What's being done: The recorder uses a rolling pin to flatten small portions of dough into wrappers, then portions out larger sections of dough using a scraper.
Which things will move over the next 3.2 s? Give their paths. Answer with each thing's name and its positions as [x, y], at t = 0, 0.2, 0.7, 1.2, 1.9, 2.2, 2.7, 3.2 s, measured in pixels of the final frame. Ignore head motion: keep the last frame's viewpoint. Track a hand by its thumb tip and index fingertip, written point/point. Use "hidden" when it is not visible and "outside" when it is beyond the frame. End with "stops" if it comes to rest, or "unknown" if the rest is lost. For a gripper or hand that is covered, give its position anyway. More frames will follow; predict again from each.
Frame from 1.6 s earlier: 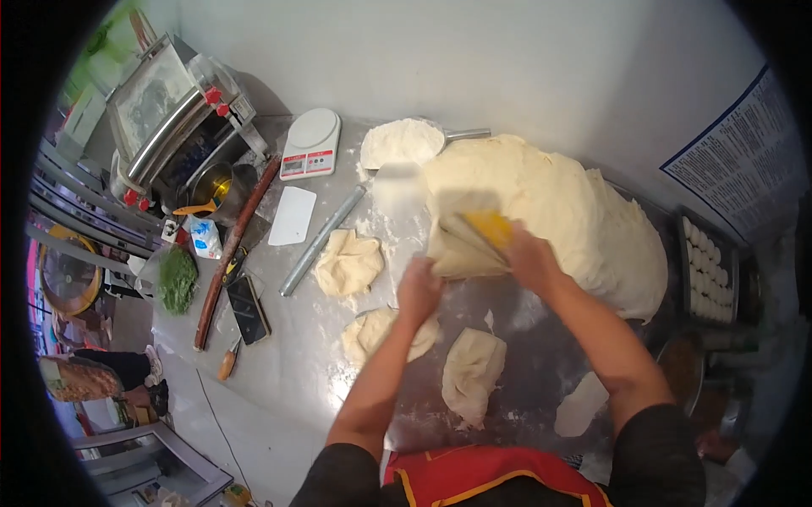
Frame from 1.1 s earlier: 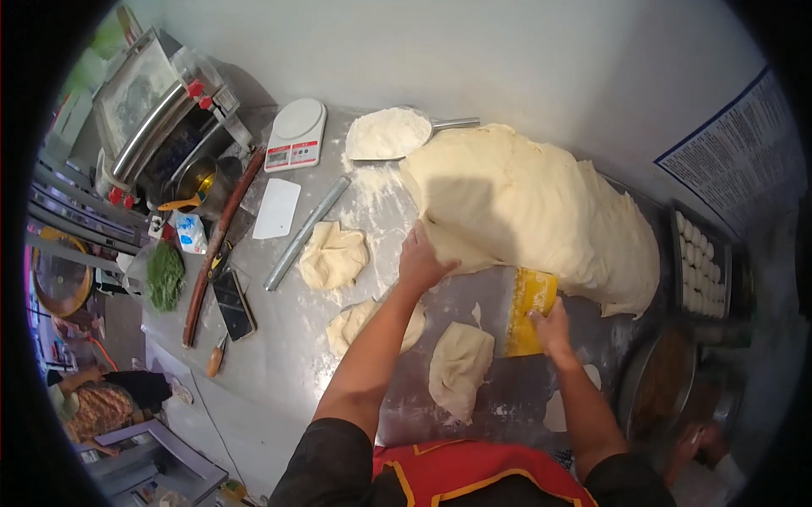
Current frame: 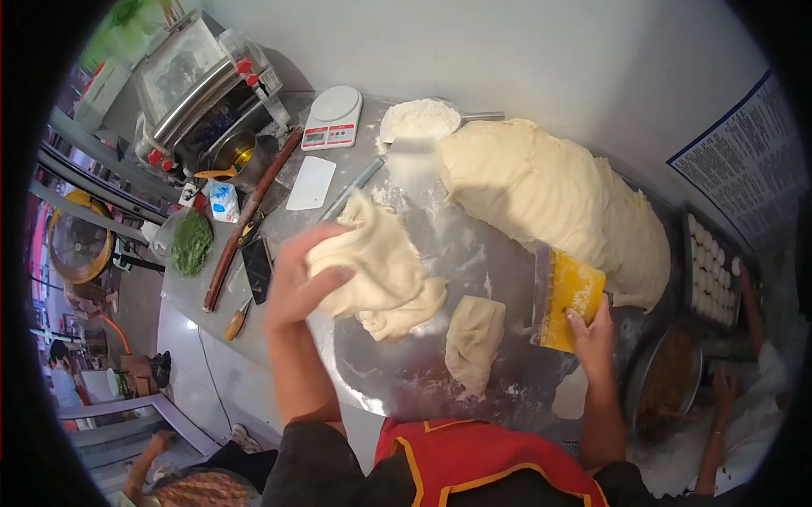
yellow dough scraper: [567, 300] [552, 312] [567, 346] [585, 380] [520, 364] [473, 328] [493, 347] [529, 438]
oblong dough portion: [475, 342] [475, 342] [472, 342] [512, 329] [497, 319] [501, 312] [511, 319] [485, 319]
lumpy dough chunk: [369, 260] [423, 244] [429, 237] stops
small dough offcut: hidden hidden hidden hidden hidden [452, 323] [423, 339] [402, 331]
left hand: [345, 276]/[349, 233] [416, 215]/[407, 215] [479, 314]/[466, 297] [501, 339]/[492, 294] [462, 345]/[447, 314] [455, 343]/[452, 326] [437, 354]/[436, 324] [497, 288]/[501, 275]
right hand: [573, 312]/[587, 294] [557, 324]/[572, 307] [569, 361]/[589, 341] [586, 393]/[605, 376] [527, 388]/[546, 358] [486, 355]/[487, 314] [505, 376]/[519, 341] [510, 452]/[548, 445]

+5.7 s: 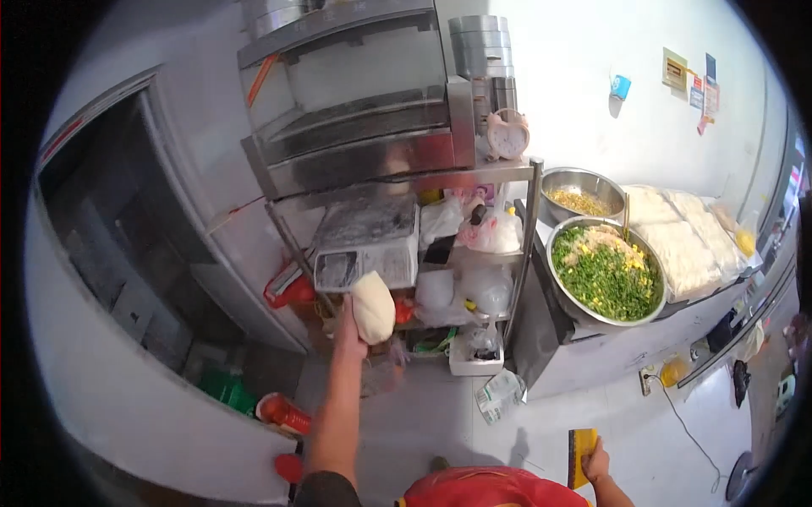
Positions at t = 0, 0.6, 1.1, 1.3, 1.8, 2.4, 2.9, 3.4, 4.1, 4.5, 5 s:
yellow dough scraper: [581, 458] [543, 418] [517, 362] [496, 323] [411, 232] [344, 223] [362, 226] [456, 294] [475, 358] [518, 451] outside
oblong dough portion: [373, 307] [364, 222] [361, 218] [354, 216] [344, 215] [344, 215] [344, 215] [344, 215] [381, 219] [466, 322] [595, 474]
tiny dough scrap: hidden hidden hidden hidden hidden hidden [335, 241] [331, 224] hidden hidden hidden
left hand: [348, 302]/[361, 296] [373, 226]/[356, 213] [365, 238]/[351, 221] [354, 238]/[347, 224] [352, 243]/[344, 226] [353, 245]/[349, 242] [333, 243]/[331, 243] [327, 218]/[330, 217] [389, 232]/[391, 219] [529, 324]/[546, 320] [598, 464]/[611, 467]
right hand: [586, 459]/[599, 437] [545, 423]/[556, 407] [523, 362]/[526, 351] [504, 323]/[506, 308] [424, 239]/[428, 204] [371, 233]/[344, 212] [385, 229]/[362, 212] [472, 295]/[474, 263] [484, 372]/[507, 344] [515, 459]/[551, 440] unknown

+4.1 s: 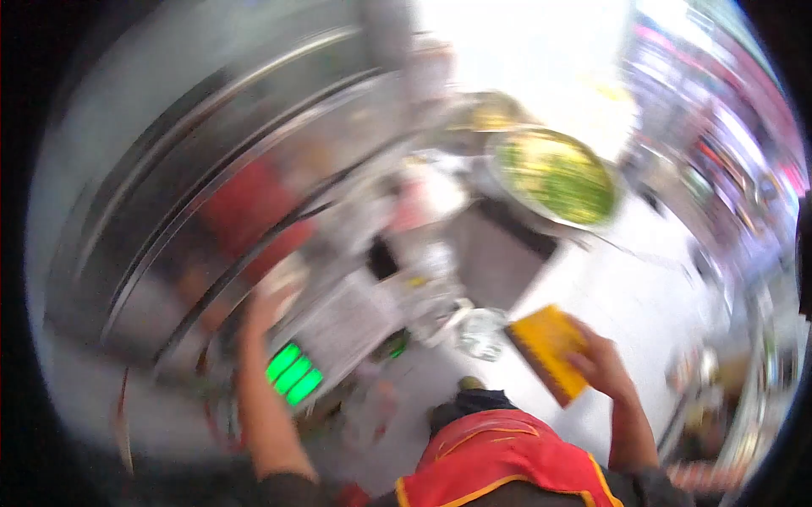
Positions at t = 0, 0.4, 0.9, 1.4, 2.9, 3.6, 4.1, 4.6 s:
yellow dough scraper: [549, 351] [616, 376] [697, 411] [693, 432] [721, 444] [726, 437] [724, 432] [716, 434]
oblong dough portion: [284, 281] [502, 326] [651, 339] [733, 356] [731, 466] stops
small dough offcut: hidden hidden hidden [768, 410] [750, 438] hidden hidden hidden
left hand: [299, 287]/[282, 265] [530, 276]/[533, 260] [647, 333]/[651, 326] [741, 340]/[742, 355] [734, 443]/[736, 445] [752, 442]/[746, 444] [741, 430]/[737, 440] [711, 472]/[710, 481]
right hand: [570, 355]/[569, 316] [617, 382]/[629, 348] [698, 417]/[709, 406] [694, 436]/[700, 434] [720, 445]/[720, 457] [726, 437]/[724, 450] [725, 432]/[722, 447] [718, 430]/[711, 444]

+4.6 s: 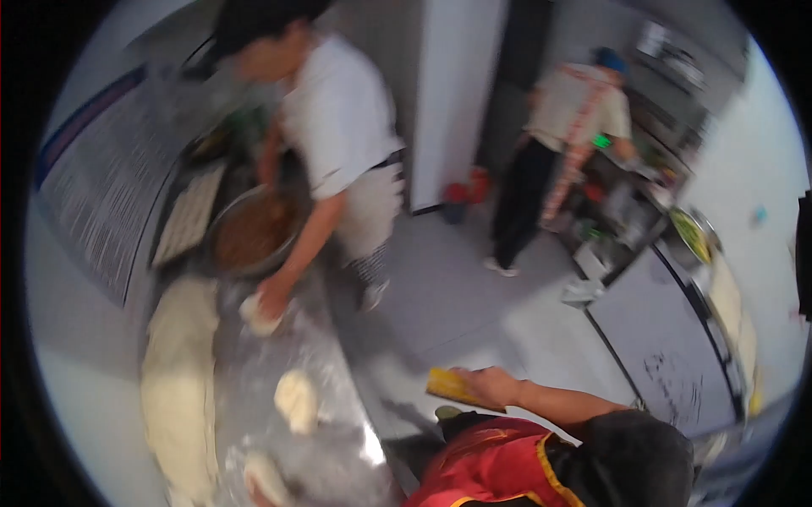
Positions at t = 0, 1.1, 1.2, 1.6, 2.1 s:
yellow dough scraper: [459, 388] [609, 339] [616, 332] [636, 271] [644, 214]
lumpy dough chunk: [265, 479] [551, 294] [570, 283] [603, 227] [605, 176]
left hand: [298, 414]/[277, 405] [539, 272]/[556, 274] [560, 262]/[577, 265] [598, 208]/[612, 219] [598, 158]/[610, 168]
right hand: [467, 390]/[454, 369] [613, 345]/[615, 329] [620, 336]/[625, 321] [641, 278]/[648, 267] [649, 220]/[654, 213]

